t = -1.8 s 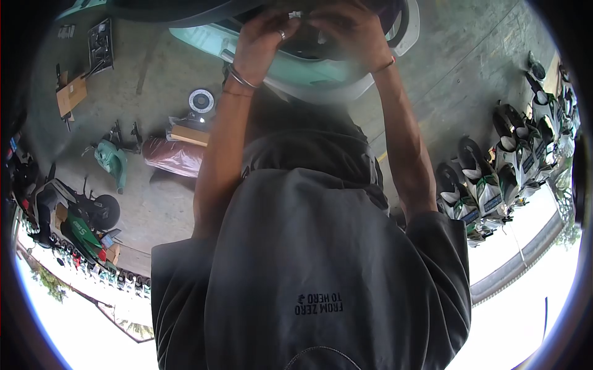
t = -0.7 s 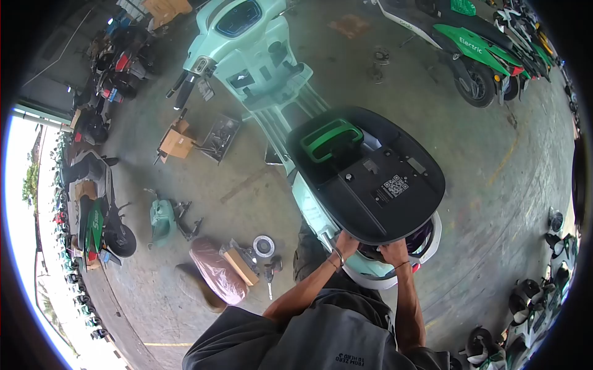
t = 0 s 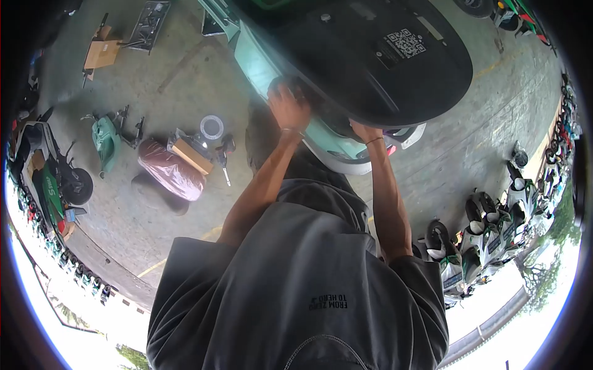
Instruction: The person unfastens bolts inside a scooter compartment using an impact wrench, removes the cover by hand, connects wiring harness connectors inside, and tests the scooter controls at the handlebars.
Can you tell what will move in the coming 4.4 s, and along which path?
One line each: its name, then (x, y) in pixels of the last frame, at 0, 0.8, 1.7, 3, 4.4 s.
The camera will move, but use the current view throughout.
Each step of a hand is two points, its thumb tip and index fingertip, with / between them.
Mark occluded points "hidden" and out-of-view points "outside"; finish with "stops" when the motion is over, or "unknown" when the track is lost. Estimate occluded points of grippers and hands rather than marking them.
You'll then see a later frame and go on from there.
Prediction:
wiring harness with white connector: hidden (350, 94) (344, 93) (345, 93) (336, 97)
right hand: (346, 112)/(351, 99) (337, 102)/(342, 95) (335, 100)/(338, 90) (352, 99)/(356, 92) (344, 87)/(344, 94)

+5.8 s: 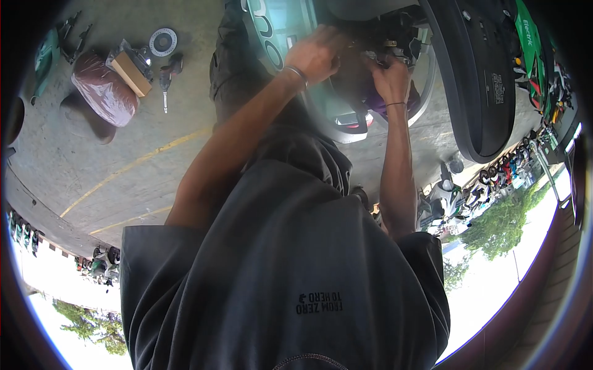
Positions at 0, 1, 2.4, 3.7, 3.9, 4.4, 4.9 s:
right hand: (363, 58)/(375, 56) (365, 57)/(372, 52) (365, 52)/(370, 47) (363, 49)/(376, 48) (369, 46)/(382, 48) (365, 56)/(377, 60) (362, 63)/(370, 68)

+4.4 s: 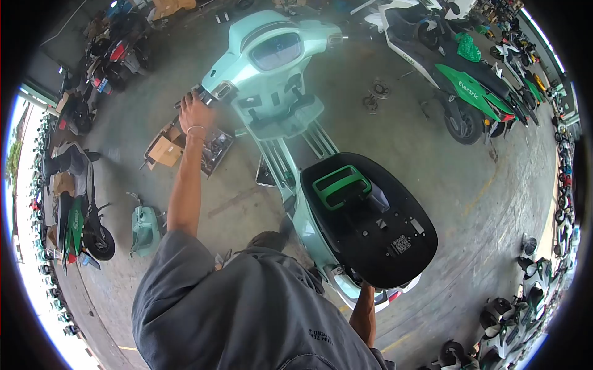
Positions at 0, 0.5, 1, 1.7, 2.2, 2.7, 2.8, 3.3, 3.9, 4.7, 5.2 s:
left hand: (212, 103)/(192, 90) (207, 68)/(201, 45) (206, 68)/(205, 44) (205, 64)/(206, 43) (206, 61)/(209, 41) (207, 57)/(211, 37) stops
right hand: (370, 259)/(380, 255) (371, 263)/(378, 262) (386, 277)/(389, 276) (368, 88)/(394, 72) (342, 89)/(363, 76) (342, 92)/(364, 78) (341, 92)/(363, 78) (338, 93)/(363, 81) (338, 93)/(362, 81) (357, 89)/(367, 71) (358, 88)/(369, 75)

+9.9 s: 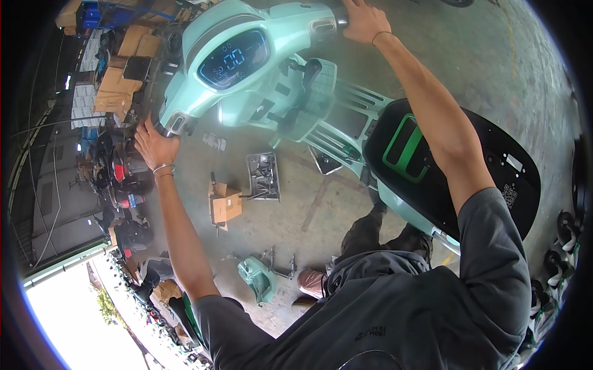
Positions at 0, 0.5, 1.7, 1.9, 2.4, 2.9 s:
right hand: (349, 26)/outside (348, 26)/outside (349, 27)/outside (345, 22)/outside (343, 53)/(354, 4) (327, 47)/(352, 7)

